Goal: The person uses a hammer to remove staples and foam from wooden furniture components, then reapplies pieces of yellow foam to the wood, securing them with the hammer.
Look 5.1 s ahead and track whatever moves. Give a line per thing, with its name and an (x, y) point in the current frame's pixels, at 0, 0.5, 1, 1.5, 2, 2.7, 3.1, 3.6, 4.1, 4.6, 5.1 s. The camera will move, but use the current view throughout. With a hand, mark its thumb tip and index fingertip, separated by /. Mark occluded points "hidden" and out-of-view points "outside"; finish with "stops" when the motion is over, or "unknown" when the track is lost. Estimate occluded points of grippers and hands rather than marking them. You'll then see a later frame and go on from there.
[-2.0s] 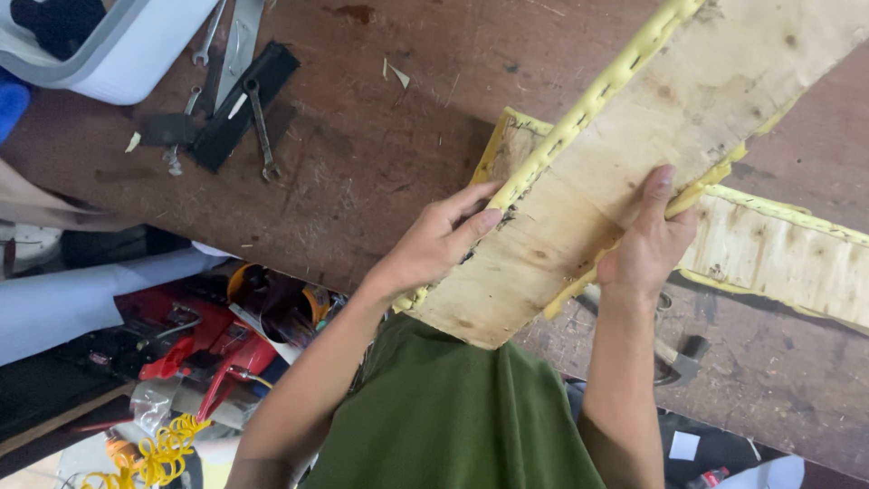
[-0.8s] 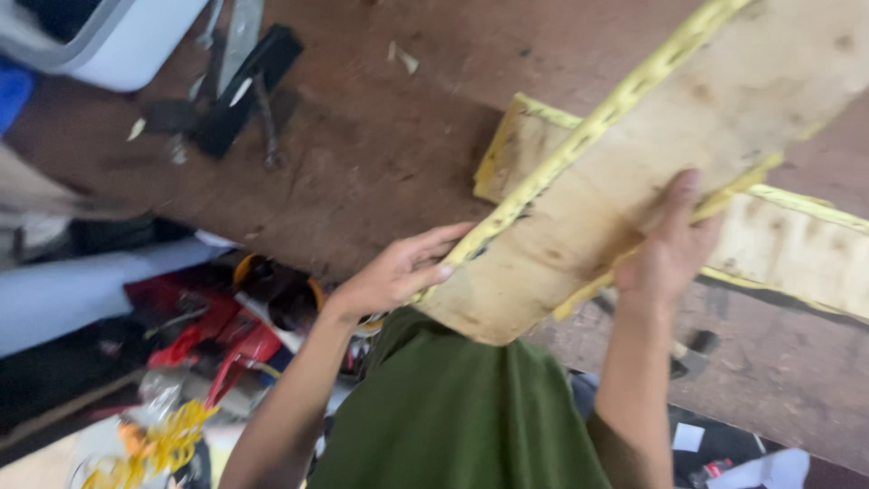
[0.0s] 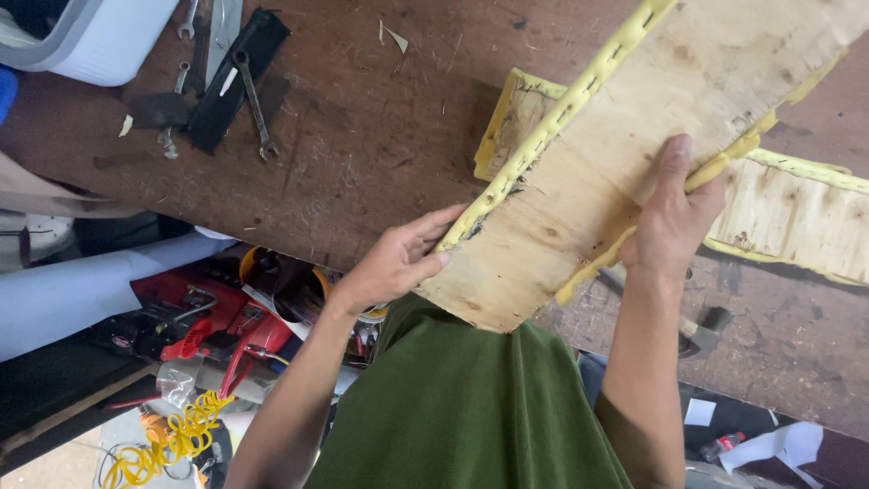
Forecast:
plywood panel with loose yellow foam flap: (659, 95) (652, 100) (656, 100) (666, 97) (675, 100) (698, 105) (706, 101) (721, 88) (700, 90) (711, 100) (678, 97)
left hand: (451, 255)/(464, 204) (449, 251)/(462, 207) (443, 247)/(460, 205) (451, 248)/(471, 213) (458, 246)/(475, 198) (495, 209)/(492, 196) (508, 204)/(500, 192) (562, 141)/(567, 110) (567, 134)/(571, 115) (562, 140)/(575, 112) (546, 142)/(561, 110)
right hand: (686, 142)/(687, 130) (680, 139)/(677, 133) (684, 139)/(680, 131) (687, 142)/(690, 127) (696, 150)/(699, 137) (696, 157)/(691, 160) (699, 158)/(681, 182) (702, 162)/(684, 172) (683, 155)/(674, 183) (697, 167)/(691, 152) (665, 159)/(645, 176)

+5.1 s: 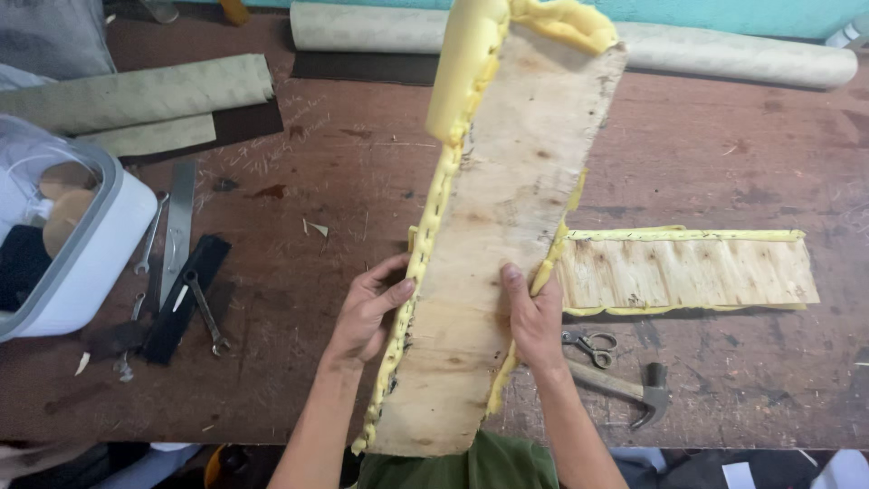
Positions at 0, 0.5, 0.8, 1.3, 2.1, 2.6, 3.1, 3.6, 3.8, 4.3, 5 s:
plywood panel with loose yellow foam flap: (492, 228) (488, 226) (490, 210) (491, 207) (490, 251) (396, 276) (372, 321) (369, 318) (371, 319) stops
claw hammer with wooden handle: (618, 386) (618, 386) (618, 386) (618, 386) (618, 386) (594, 384) (587, 371) (584, 398) (565, 413) (495, 406) (496, 407)
left hand: (412, 283)/(420, 258) (405, 277)/(406, 255) (407, 262)/(411, 245) (413, 262)/(423, 242) (468, 324)/(454, 301) (389, 345)/(380, 322) (387, 369)/(390, 356) (393, 364)/(388, 354) (393, 368)/(389, 352) (388, 368)/(389, 345) (388, 359)/(375, 335)
right hand: (509, 267)/(508, 281) (502, 260)/(499, 251) (504, 249)/(502, 242) (510, 247)/(511, 237) (495, 241)/(479, 228) (551, 388)/(554, 355) (565, 370)/(561, 344) (564, 401)/(560, 373) (539, 416)/(535, 380) (463, 408)/(462, 370) (456, 409)/(450, 375)

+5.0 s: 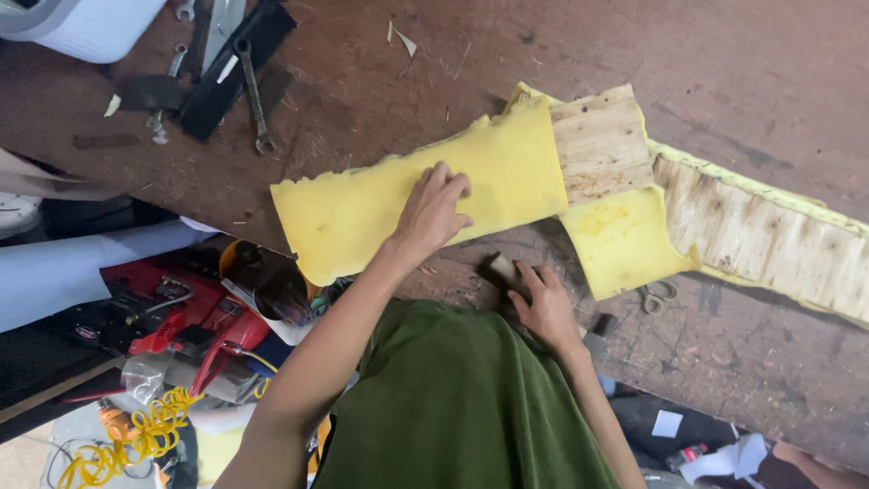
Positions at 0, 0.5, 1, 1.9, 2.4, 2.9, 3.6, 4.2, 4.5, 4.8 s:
claw hammer with wooden handle: (554, 308) (567, 317) (567, 317) (567, 317) (567, 317) (567, 317) (567, 317) (608, 317) (549, 263) (502, 251)
left hand: (468, 224)/(464, 193) (471, 239)/(470, 231) (470, 231)/(465, 226) (472, 228)/(470, 222) (472, 242)/(472, 231) (476, 231)/(474, 226) (476, 238)/(476, 227) stops
right hand: (513, 294)/(519, 261) (494, 244)/(499, 233) (485, 232)/(496, 229) (484, 232)/(502, 231) (485, 231)/(499, 231) (489, 230)/(501, 229) (501, 246)/(514, 238) (572, 316)/(575, 296) (525, 298)/(541, 282) (452, 311)/(464, 304)

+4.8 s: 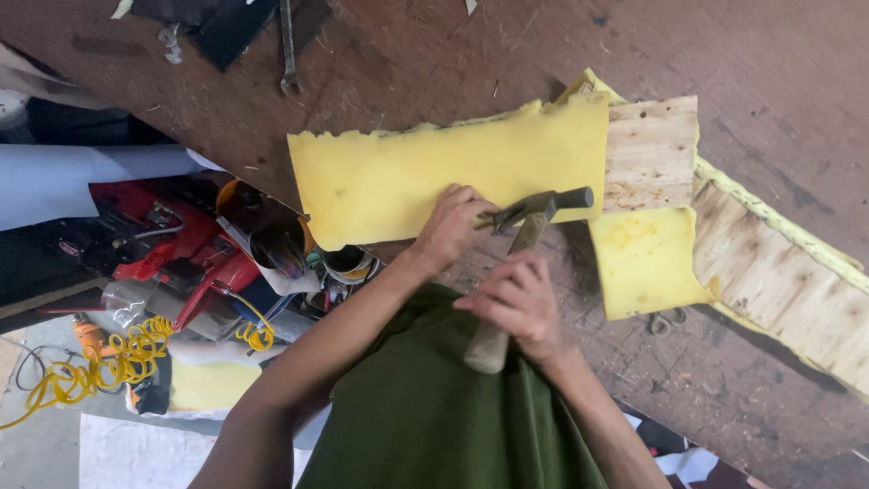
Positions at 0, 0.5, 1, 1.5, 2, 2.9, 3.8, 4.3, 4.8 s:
plywood panel with loose yellow foam flap: (494, 171) (498, 178) (494, 180) (498, 173) (500, 176) (506, 178) (514, 153) (527, 123) outside
claw hammer with wooden handle: (523, 251) (506, 261) (491, 265) (506, 263) (519, 264) (609, 246) (673, 353) (681, 323) (687, 300)
left hand: (492, 229)/(497, 209) (492, 239)/(491, 208) (493, 243)/(498, 208) (490, 232)/(498, 221) (488, 228)/(499, 224) (519, 245)/(529, 222) (543, 135)/(508, 107) (554, 105)/(492, 84) outside
right hand: (458, 305)/(474, 301) (437, 313)/(457, 310) (417, 321)/(436, 317) (438, 321)/(462, 319) (467, 325)/(493, 320) (663, 267)/(658, 277) (679, 319)/(670, 337) (667, 298)/(682, 309) (620, 283)/(642, 281)

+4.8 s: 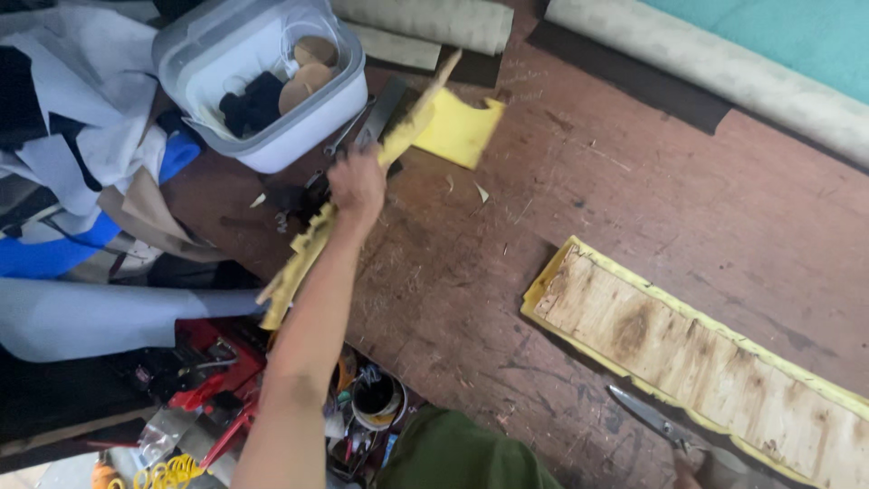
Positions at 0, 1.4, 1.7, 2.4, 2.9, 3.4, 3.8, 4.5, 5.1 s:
plywood panel with loose yellow foam flap: (360, 187) (420, 194) stops
long plywood panel with yellow foam edging: (726, 380) (726, 380) (726, 380) (726, 380) (726, 380) (726, 380) (726, 380) (813, 410) (794, 407)
claw hammer with wooden handle: (720, 470) outside (632, 488) outside outside outside (615, 452) (557, 389) (545, 379)
left hand: (381, 166)/(374, 150) (514, 255)/(512, 256) (492, 236)/(489, 235) (484, 235)/(447, 210) (525, 245)/(516, 218) (577, 303)/(559, 286) (576, 322)/(567, 304) (651, 314)/(641, 284) (659, 348)/(662, 307)
right hand: (642, 448)/(666, 447) (571, 458)/(582, 450) (577, 451)/(594, 432) (574, 442)/(593, 423) (571, 439)/(590, 421) (573, 443)/(595, 419) (561, 429)/(575, 391) (493, 373)/(499, 340) (826, 481)/(835, 456)

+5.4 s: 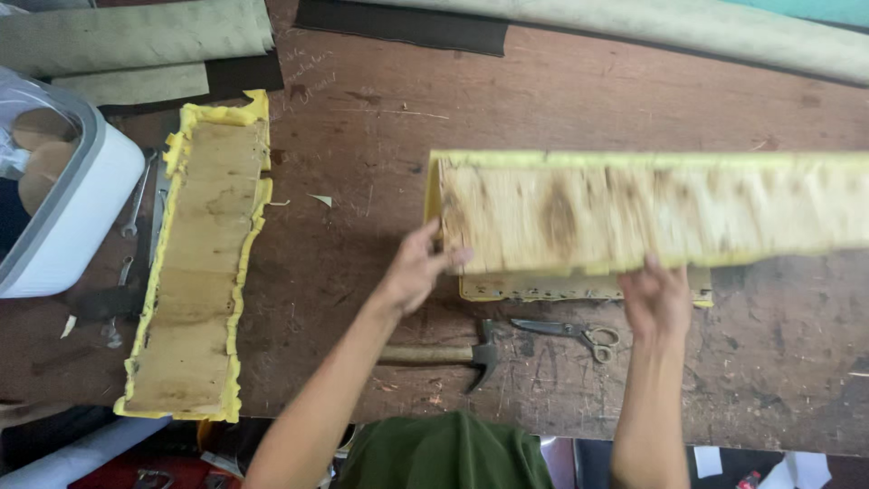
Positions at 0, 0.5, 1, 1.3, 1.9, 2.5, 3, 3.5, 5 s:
long plywood panel with yellow foam edging: (652, 215) (582, 158) (610, 163) stops
short plywood panel with yellow foam edging: (584, 287) (584, 287) (584, 287) (584, 287) (584, 287) (584, 287) (584, 287) (584, 287) (618, 358)
claw hammer with wooden handle: (441, 355) (441, 355) (441, 355) (447, 355) (432, 362) (421, 372) (442, 390) (685, 358) (738, 307)
metal scissors: (573, 331) (573, 331) (583, 330) (600, 336) (683, 372) (670, 378) (684, 390) (684, 390) hidden
left hand: (468, 254)/(459, 218) (415, 163)/(411, 147) (449, 308)/(453, 297) (437, 357)/(456, 341) (481, 296)/(477, 290) (462, 323)/(443, 308) (461, 403)/(464, 383) (701, 376)/(675, 345) (760, 403)/(751, 385)
right hand: (645, 260)/(679, 234) (571, 211)/(575, 198) (588, 358)/(597, 332) (600, 359)/(606, 338) (682, 388)/(687, 368) (660, 386)/(665, 357) (596, 408)/(578, 382) (623, 417)/(611, 392) (664, 330)/(664, 314)

